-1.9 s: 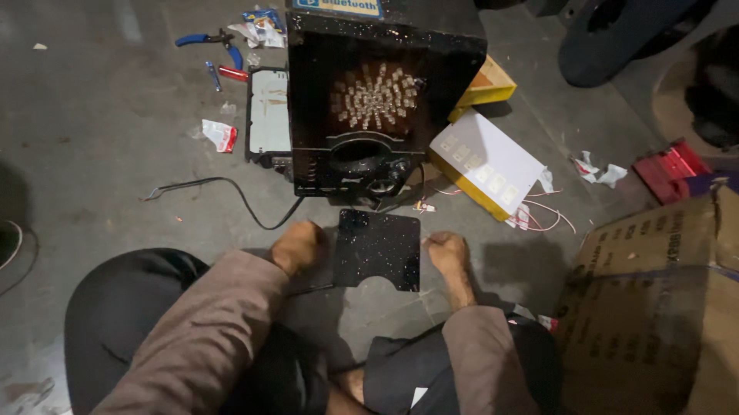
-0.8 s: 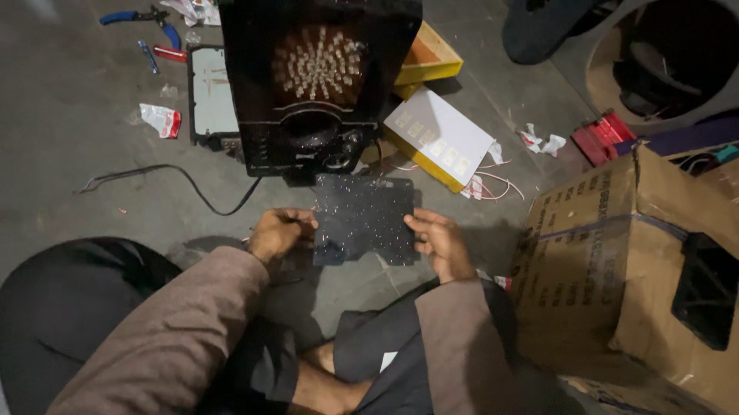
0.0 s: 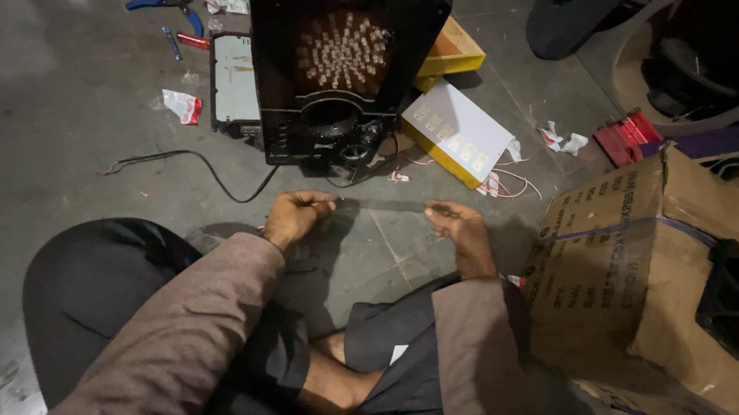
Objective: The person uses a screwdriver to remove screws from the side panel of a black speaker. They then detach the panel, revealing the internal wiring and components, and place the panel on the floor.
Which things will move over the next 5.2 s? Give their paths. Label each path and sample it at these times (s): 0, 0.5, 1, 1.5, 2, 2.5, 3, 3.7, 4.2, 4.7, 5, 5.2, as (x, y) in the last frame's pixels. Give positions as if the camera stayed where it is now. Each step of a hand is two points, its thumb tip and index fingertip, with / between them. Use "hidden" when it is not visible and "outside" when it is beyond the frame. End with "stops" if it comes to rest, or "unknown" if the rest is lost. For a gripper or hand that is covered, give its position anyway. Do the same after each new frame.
black speckled plastic panel: (381, 206) (390, 218) (392, 210) (391, 214) (396, 197) (420, 222) (409, 231) (455, 240) (414, 222) (413, 218) (416, 212) (418, 198)
steel drinking cup: hidden hidden hidden hidden hidden outside outside (393, 266) hidden hidden hidden hidden
left hand: (330, 207)/(334, 201) (326, 209)/(335, 204) (337, 205)/(336, 198) (332, 200)/(326, 193) (339, 208)/(338, 209) (370, 216)/(363, 218) (367, 223)/(359, 219) (369, 216)/(366, 213) (362, 210)/(355, 208) (360, 206)/(358, 203) (367, 203)/(360, 201) (360, 191)/(354, 191)
right hand: (430, 215)/(428, 208) (447, 227)/(441, 219) (451, 217)/(447, 206) (457, 215)/(450, 203) (450, 206)/(447, 202) outside outside (392, 331)/(490, 219) (374, 211)/(415, 147) (391, 203)/(411, 167) (402, 200)/(409, 173) (406, 211)/(408, 191)

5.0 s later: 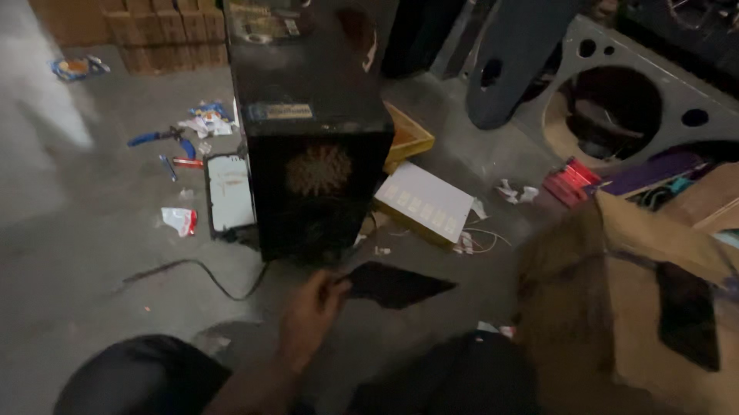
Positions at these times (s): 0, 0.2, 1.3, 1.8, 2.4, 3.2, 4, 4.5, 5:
black speckled plastic panel: (395, 285) (394, 273) (391, 293) (171, 174) (82, 195) (316, 248) (365, 283) (370, 300) (367, 306)
left hand: (351, 285)/(346, 283) (344, 275)/(339, 275) (333, 294)/(333, 302) (143, 239)/(156, 246) (92, 258)/(86, 251) (236, 254)/(235, 248) (332, 289)/(344, 274) (354, 301)/(356, 288) (353, 302)/(355, 291)
right hand: (378, 281)/(382, 255) (384, 288)/(384, 269) (466, 335)/(475, 314) (413, 336)/(415, 319) (335, 346)/(337, 337) (399, 348)/(401, 341) (384, 296)/(389, 287) (372, 293)/(376, 285) (367, 298)/(372, 288)

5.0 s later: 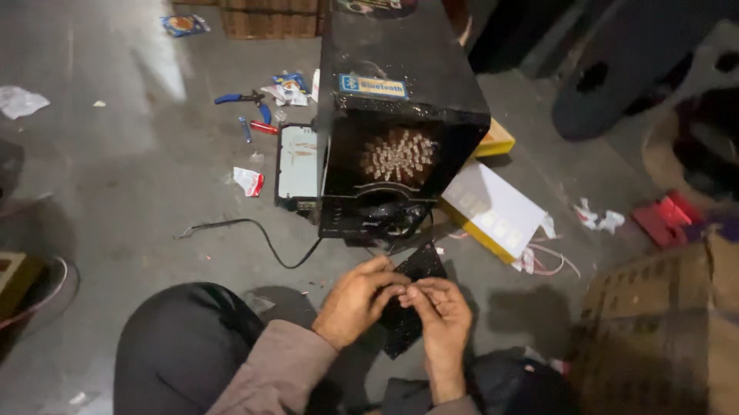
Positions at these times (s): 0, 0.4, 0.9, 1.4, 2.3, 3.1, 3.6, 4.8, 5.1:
black speckled plastic panel: (412, 297) (407, 276) (392, 260) (417, 268) (448, 291) (431, 293) (428, 288) (442, 298) (436, 277)
red-handled screwdriver: hidden hidden hidden hidden (525, 340) (474, 321) (470, 325) (445, 343) (455, 349)
small screw: (405, 288) hidden hidden hidden (406, 269) (403, 273) (395, 269) (399, 269) hidden
left hand: (398, 290)/(402, 279) (386, 273)/(383, 261) (374, 257)/(368, 249) (373, 246)/(377, 248) (400, 271)/(400, 271) (397, 272)/(399, 271) (392, 270)/(395, 266) (394, 275)/(400, 271) (390, 269)/(401, 258)
right hand: (410, 289)/(417, 280) (459, 305)/(436, 328) (337, 330)/(347, 328) (342, 349)/(345, 339) (523, 372)/(546, 371) (505, 360)/(540, 357) (490, 365)/(506, 358) (434, 377)/(446, 348) (447, 383)/(459, 354)

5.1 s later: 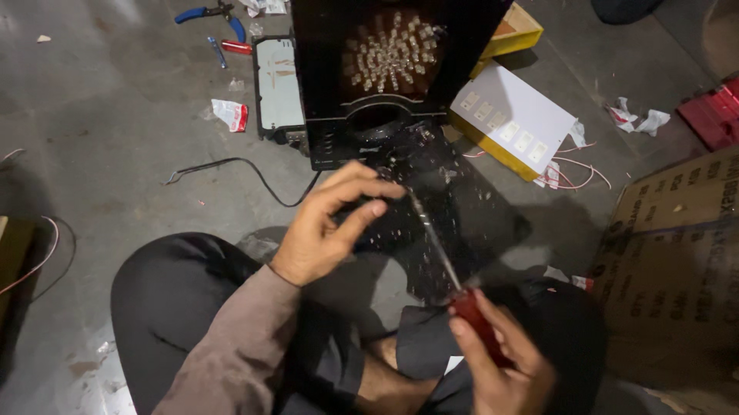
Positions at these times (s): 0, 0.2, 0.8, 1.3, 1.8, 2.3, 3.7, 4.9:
black speckled plastic panel: (439, 213) (406, 156) (367, 118) (374, 119) (378, 127) (402, 161) (409, 164) (400, 150)
red-handled screwdriver: (462, 300) (504, 348) (502, 338) (495, 324) (495, 322) (502, 317) (454, 219) (464, 219)
left hand: (382, 208)/(395, 194) (347, 182)/(329, 131) (305, 178)/(279, 148) (312, 181)/(285, 149) (318, 188)/(289, 154) (329, 201)/(307, 175) (332, 169)/(331, 164) (322, 163)/(324, 154)
right hand: (459, 327)/(472, 295) (504, 379)/(514, 355) (499, 369)/(521, 340) (493, 355)/(511, 328) (494, 345)/(512, 321) (507, 339)/(514, 321) (458, 234)/(458, 224) (465, 227)/(473, 224)

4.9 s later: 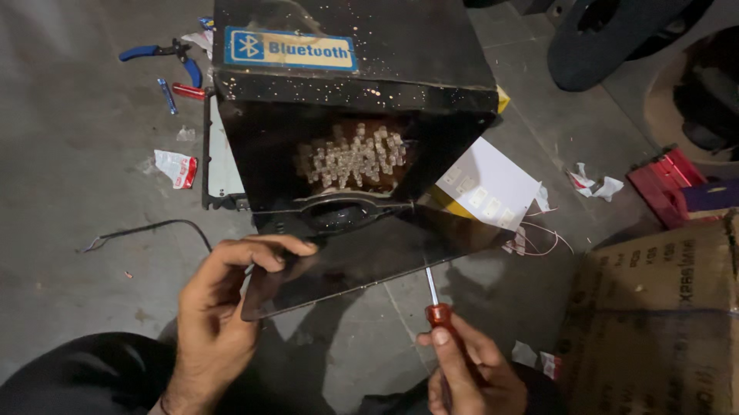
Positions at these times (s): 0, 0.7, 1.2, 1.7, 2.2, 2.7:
black speckled plastic panel: (369, 254) (367, 210) (354, 187) (353, 178) (348, 197) (338, 196)
red-handled screwdriver: (438, 311) (442, 311) (433, 312) (426, 310) (430, 314) (427, 321)
left hand: (276, 269)/(279, 259) (269, 242)/(263, 225) (265, 207)/(254, 179) (264, 201)/(250, 167) (248, 212)/(221, 167) (248, 213)/(209, 182)
right hand: (440, 326)/(447, 315) (434, 340)/(465, 328) (459, 330)/(439, 316) (424, 342)/(435, 327) (459, 338)/(429, 321) (420, 352)/(436, 323)

